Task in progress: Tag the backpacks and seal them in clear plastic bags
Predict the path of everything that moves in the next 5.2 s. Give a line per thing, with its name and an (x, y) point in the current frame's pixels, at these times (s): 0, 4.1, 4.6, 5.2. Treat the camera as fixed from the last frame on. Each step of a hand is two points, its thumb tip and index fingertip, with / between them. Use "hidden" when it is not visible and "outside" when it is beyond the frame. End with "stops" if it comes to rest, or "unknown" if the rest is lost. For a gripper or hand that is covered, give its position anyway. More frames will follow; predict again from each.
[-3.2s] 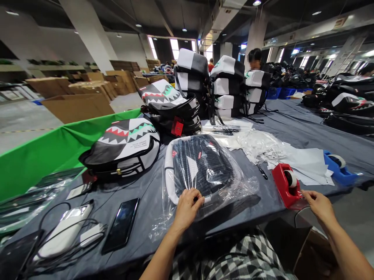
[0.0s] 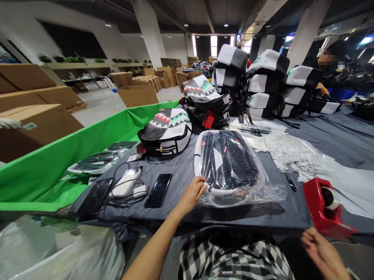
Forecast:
backpack in clear plastic bag: (227, 165) (117, 155) stops
black and white shark-mouth backpack: (166, 132) hidden hidden (226, 185)
small white desiccant packet: hidden hidden (279, 165) (292, 196)
right hand: (293, 225)/(300, 233) (271, 185)/(268, 189) (274, 168)/(277, 167) (279, 186)/(273, 184)

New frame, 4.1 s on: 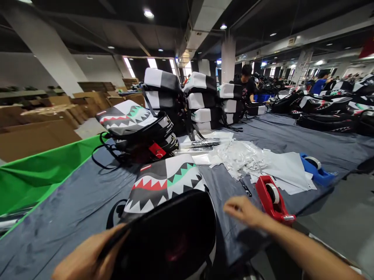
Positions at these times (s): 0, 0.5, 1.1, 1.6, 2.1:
black and white shark-mouth backpack: hidden hidden (159, 252) (163, 269) (168, 244)
small white desiccant packet: hidden (235, 172) (241, 217) hidden hidden
right hand: (225, 209)/(224, 212) (232, 177)/(234, 174) (226, 212)/(223, 209) (190, 200)/(191, 185) (189, 206)/(193, 200)

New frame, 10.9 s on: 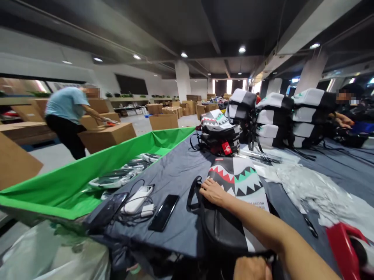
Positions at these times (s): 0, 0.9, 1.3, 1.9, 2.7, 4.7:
black and white shark-mouth backpack: (237, 206) (244, 206) (242, 210) (243, 206) (233, 199) (226, 196)
right hand: (202, 194)/(203, 195) (285, 217)/(283, 219) (274, 201)/(271, 200) (248, 255)/(243, 243) (259, 230)/(255, 227) unknown

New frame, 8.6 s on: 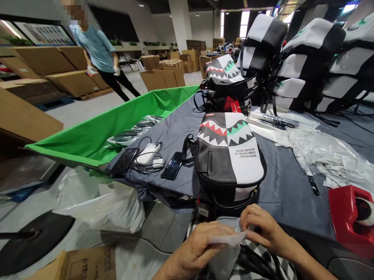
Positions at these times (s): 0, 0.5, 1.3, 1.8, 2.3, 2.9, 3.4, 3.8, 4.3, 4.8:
black and white shark-mouth backpack: (229, 159) (229, 159) (229, 159) (229, 159) (229, 159) (229, 159) (229, 159) (231, 155) (240, 146) (236, 148)
white tissue paper sheet: (227, 243) (227, 224) (237, 224) (249, 209) (251, 207) (240, 213) (238, 213) (243, 207) (262, 174) (246, 190)
left hand: (224, 247)/(239, 243) (211, 195)/(209, 193) (229, 209)/(229, 204) (222, 210)/(231, 209) (222, 209)/(229, 207) (221, 210)/(225, 205) (216, 206)/(218, 211) (221, 199)/(222, 202) (234, 172)/(234, 180) (221, 182)/(228, 185)
right hand: (244, 236)/(244, 232) (243, 210)/(241, 204) (248, 212)/(244, 202) (264, 196)/(262, 201) (262, 200)/(263, 202) (249, 210)/(246, 209) (245, 210)/(248, 210) (253, 196)/(256, 198) (274, 169)/(272, 177) (266, 189)/(261, 195)

